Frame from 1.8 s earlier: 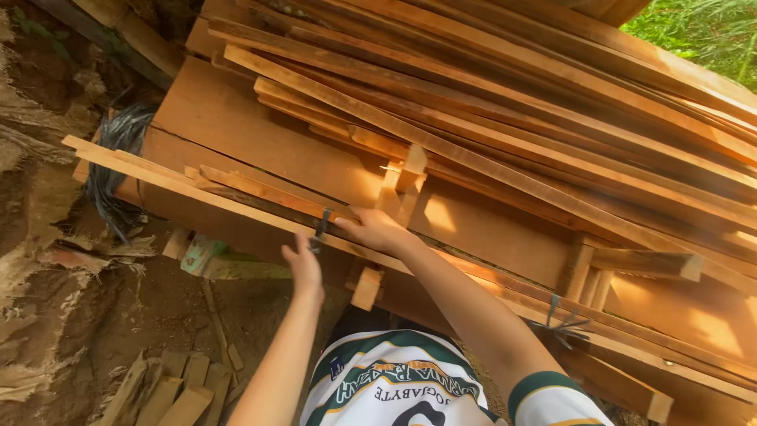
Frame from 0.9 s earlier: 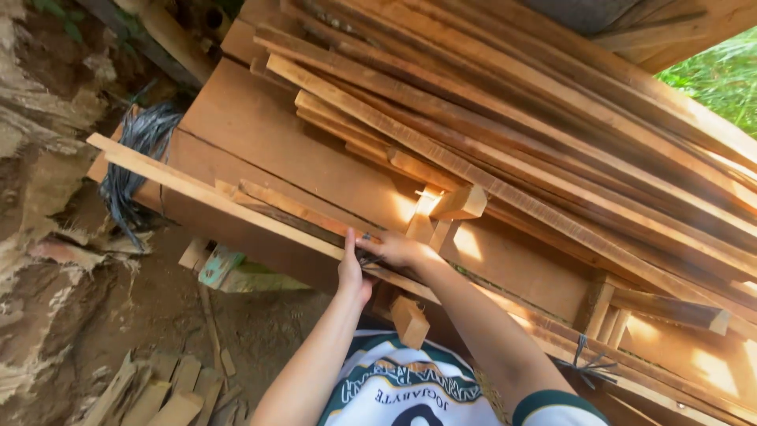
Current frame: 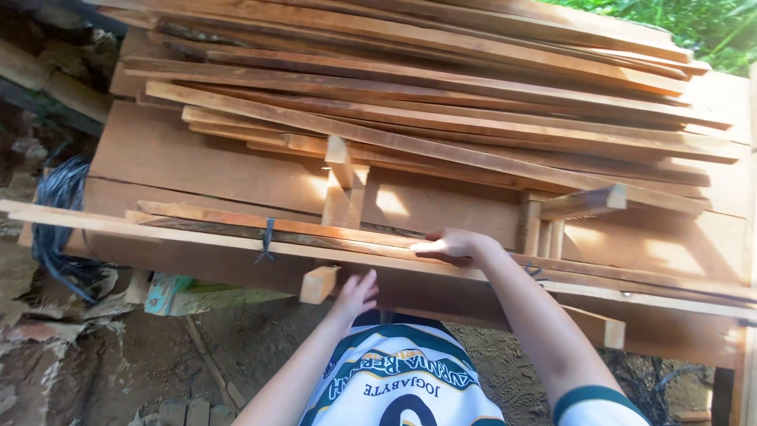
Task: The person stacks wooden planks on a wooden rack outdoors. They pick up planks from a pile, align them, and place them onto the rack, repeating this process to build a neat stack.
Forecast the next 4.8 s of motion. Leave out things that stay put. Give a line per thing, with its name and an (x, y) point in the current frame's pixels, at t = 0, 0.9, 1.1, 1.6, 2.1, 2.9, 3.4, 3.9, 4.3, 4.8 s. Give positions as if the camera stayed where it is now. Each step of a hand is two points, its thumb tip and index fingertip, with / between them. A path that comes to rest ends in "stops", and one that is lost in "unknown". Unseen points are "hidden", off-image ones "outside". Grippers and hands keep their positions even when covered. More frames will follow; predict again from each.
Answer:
bundle of wooden planks tied with two black straps: (396, 254) (396, 235) (396, 240) (417, 250) (424, 250) (413, 251) (408, 257) (398, 252) (397, 254) (365, 253)
left hand: (374, 268)/(357, 277) (376, 234)/(378, 242) (373, 247)/(377, 247) (421, 284)/(415, 295) (533, 264)/(513, 245) (513, 278)/(501, 246) (395, 284)/(410, 227) (396, 274)/(409, 226) (431, 249)/(420, 225) (225, 244)/(214, 265)
right hand: (412, 250)/(425, 246) (413, 269)/(436, 220) (415, 274)/(434, 222) (450, 275)/(455, 263) (557, 257)/(530, 272) (535, 263)/(515, 282) (450, 298)/(466, 242) (451, 288)/(456, 233) (434, 261)/(438, 235) (273, 216)/(288, 205)

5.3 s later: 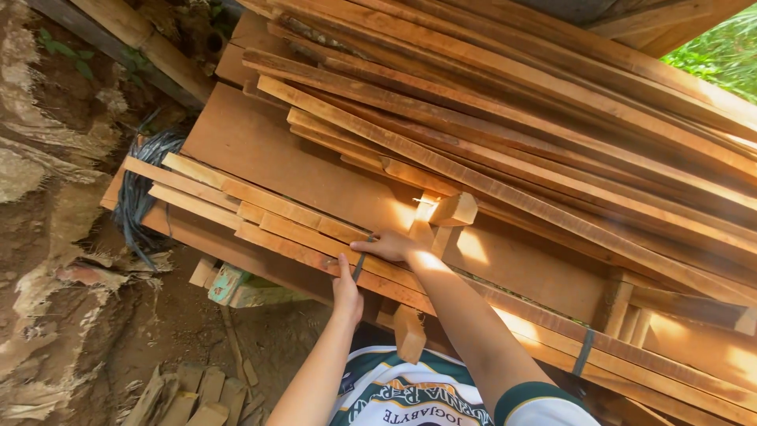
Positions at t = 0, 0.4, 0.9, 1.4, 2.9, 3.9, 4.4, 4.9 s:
bundle of wooden planks tied with two black straps: (461, 308) (464, 307) (465, 307) (486, 318) (518, 331) (511, 338) (510, 340) (465, 320)
left hand: (341, 250)/(351, 264) (345, 253)/(351, 275) (328, 263)/(339, 276) (438, 346)/(432, 339) (635, 359)/(617, 327) (644, 400)/(609, 360) (531, 338)/(529, 311) (336, 268)/(310, 267)
right hand: (352, 246)/(370, 244) (346, 252)/(373, 245) (476, 297)/(478, 287) (519, 337)/(530, 310) (608, 389)/(595, 381) (688, 386)/(610, 375) (583, 374)/(575, 361) (431, 295)/(437, 279)

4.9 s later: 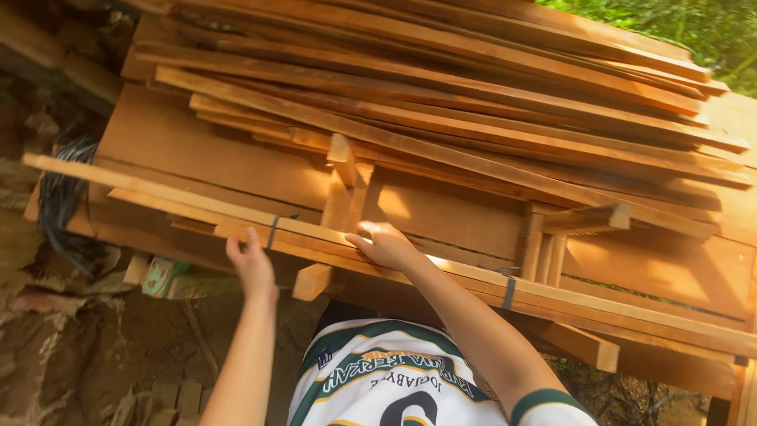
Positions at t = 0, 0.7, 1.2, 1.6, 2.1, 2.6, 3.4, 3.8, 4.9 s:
bundle of wooden planks tied with two black straps: (384, 260) (386, 267) (387, 265) (390, 268) (396, 250) (412, 259) (425, 261) (422, 258) (404, 264)
left hand: (250, 229)/(233, 236) (271, 221)/(289, 239) (263, 260)/(295, 272) (379, 262)/(372, 277) (400, 252)/(392, 262) (405, 268)/(404, 272) (500, 263)/(476, 257) (493, 263)/(472, 255) (393, 287)/(420, 240)
right hand: (344, 239)/(357, 230) (293, 236)/(307, 240) (372, 225)/(380, 233) (421, 255)/(421, 259) (416, 272)/(427, 233) (422, 289)/(441, 242) (554, 279)/(525, 294) (560, 277)/(527, 292) (455, 305)/(456, 247)

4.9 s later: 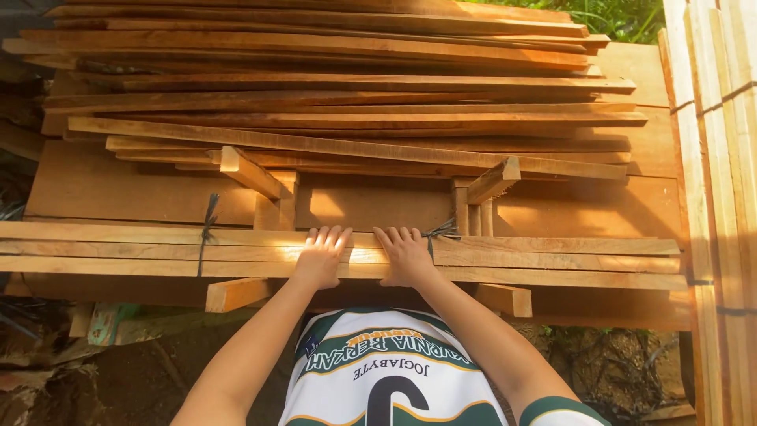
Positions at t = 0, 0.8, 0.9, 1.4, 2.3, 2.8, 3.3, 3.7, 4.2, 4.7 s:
left hand: (331, 281)/(347, 230) (345, 283)/(347, 228) (345, 283)/(345, 228) (344, 278)/(345, 225) (350, 282)/(355, 240) (348, 283)/(353, 238) (348, 283)/(353, 229) (353, 279)/(353, 225) (298, 272)/(321, 287) (269, 255)/(293, 244)
right hand: (386, 285)/(378, 229) (391, 284)/(386, 228) (383, 286)/(384, 228) (371, 244)/(399, 238) (365, 239)/(400, 241) (381, 245)/(379, 227) (381, 285)/(372, 227) (373, 285)/(372, 225) (385, 237)/(410, 241) (381, 234)/(403, 233)

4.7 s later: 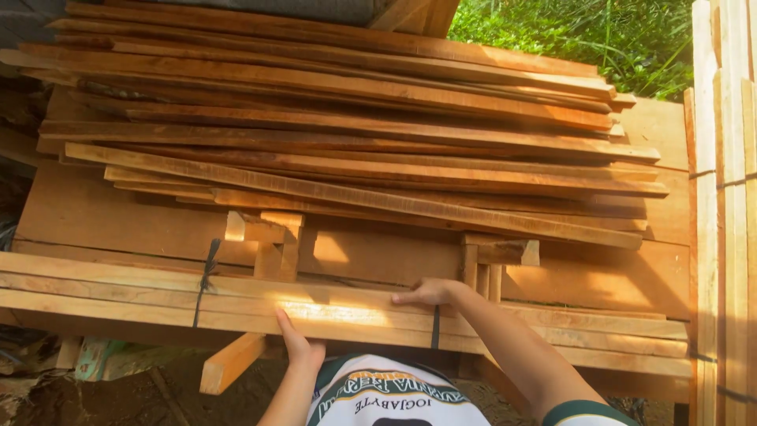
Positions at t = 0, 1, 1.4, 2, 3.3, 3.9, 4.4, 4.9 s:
bundle of wooden planks tied with two black straps: (322, 314) (322, 310) (322, 309) (352, 375) outside (648, 375) (656, 314) (641, 291)
left hand: (276, 313)/(300, 297) (274, 312)/(301, 301) (271, 308)/(299, 297) (297, 381)/(328, 360) outside (680, 355)/(634, 337) (696, 279)/(630, 278) (688, 257)/(629, 259)
right hand: (394, 301)/(414, 293) (396, 302)/(409, 304) (400, 302)/(418, 299) (529, 397)/(537, 364) outside outside (669, 406)/(635, 406) (634, 366)/(600, 370)

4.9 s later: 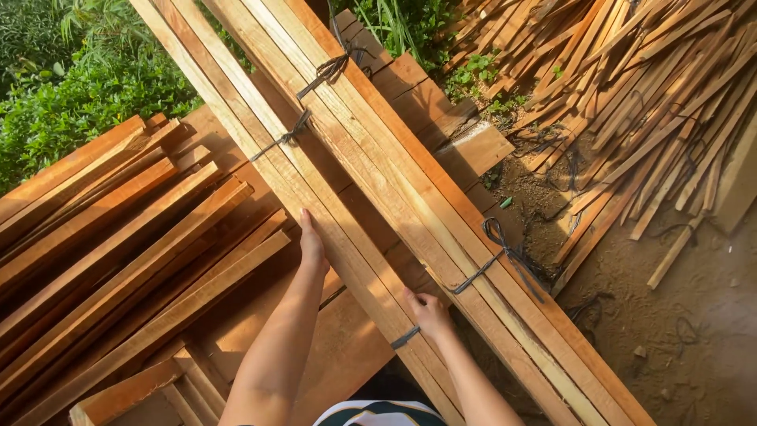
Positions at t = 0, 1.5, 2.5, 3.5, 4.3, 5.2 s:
bundle of wooden planks tied with two black straps: (341, 237) (338, 224) (354, 217) (342, 271) (374, 296) (374, 296)
left hand: (304, 201)/(314, 223) (317, 238)/(305, 237) (329, 233)/(308, 218) (354, 299)/(343, 299) (421, 358)/(414, 351) (455, 373)/(436, 365)
right hand: (404, 289)/(411, 303) (391, 296)/(403, 287) (354, 315)/(364, 300) (412, 358)/(397, 361) (473, 386)/(470, 383) (541, 372)/(570, 299)

